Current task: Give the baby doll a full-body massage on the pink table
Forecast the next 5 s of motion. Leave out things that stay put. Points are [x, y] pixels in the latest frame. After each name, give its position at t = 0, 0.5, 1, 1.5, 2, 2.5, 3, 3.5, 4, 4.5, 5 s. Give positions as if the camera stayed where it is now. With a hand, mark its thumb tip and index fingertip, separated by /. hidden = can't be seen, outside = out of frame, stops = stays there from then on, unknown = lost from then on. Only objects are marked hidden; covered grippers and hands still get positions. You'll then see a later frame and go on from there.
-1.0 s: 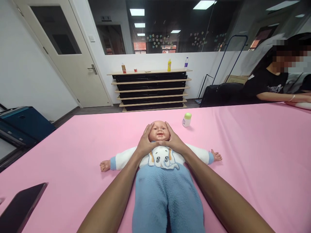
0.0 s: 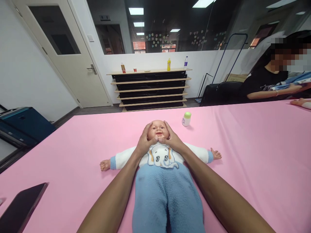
left hand: [157, 137]/[153, 123] [156, 138]/[152, 123] [156, 135]/[153, 122] [161, 141]/[152, 122] [157, 134]/[153, 123] [160, 139]/[152, 123] [150, 129]/[152, 122] [158, 137]/[152, 123] [158, 138]/[152, 123] [153, 131]/[152, 123] [157, 135]/[151, 123]
right hand: [161, 138]/[166, 121] [160, 139]/[168, 121] [165, 135]/[167, 121] [161, 140]/[167, 121] [165, 133]/[166, 121] [161, 138]/[167, 120] [169, 128]/[166, 121] [163, 136]/[166, 121] [163, 135]/[167, 120] [167, 129]/[166, 121] [164, 134]/[166, 121]

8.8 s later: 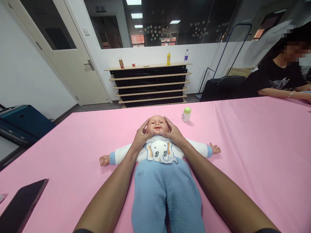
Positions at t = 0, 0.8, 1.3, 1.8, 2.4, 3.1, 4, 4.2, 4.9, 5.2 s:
left hand: [155, 131]/[149, 119] [155, 132]/[149, 119] [154, 129]/[150, 119] [152, 127]/[149, 119] [154, 130]/[149, 119] [152, 129]/[149, 119] [156, 133]/[149, 119] [156, 133]/[149, 119] [155, 132]/[149, 119] [150, 126]/[149, 119]
right hand: [161, 132]/[166, 116] [162, 130]/[165, 116] [164, 126]/[165, 117] [166, 125]/[165, 116] [163, 130]/[165, 116] [164, 128]/[165, 116] [161, 132]/[166, 116] [160, 133]/[166, 117] [160, 133]/[166, 117] [167, 124]/[165, 117]

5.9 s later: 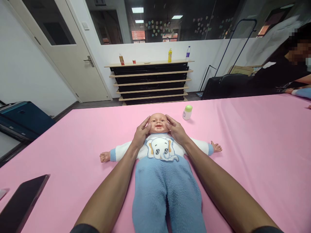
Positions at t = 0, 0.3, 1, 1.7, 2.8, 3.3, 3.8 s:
left hand: [151, 124]/[150, 117] [159, 132]/[150, 116] [149, 123]/[151, 117] [144, 139]/[145, 135] [122, 146]/[122, 146] [116, 150]/[120, 146] [117, 150]/[120, 145]
right hand: [167, 124]/[166, 114] [161, 131]/[167, 114] [169, 121]/[166, 115] [178, 134]/[176, 131] [205, 142]/[202, 143] [215, 144]/[209, 137] [213, 142]/[210, 145]

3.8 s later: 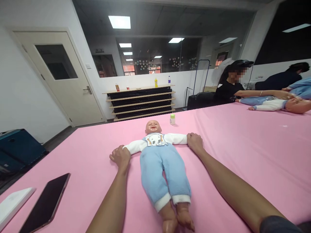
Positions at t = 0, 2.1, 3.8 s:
left hand: [124, 148]/[125, 146] [147, 140]/[142, 131] [148, 138]/[153, 133]
right hand: [189, 134]/[189, 138] [171, 135]/[175, 126] [163, 146]/[157, 139]

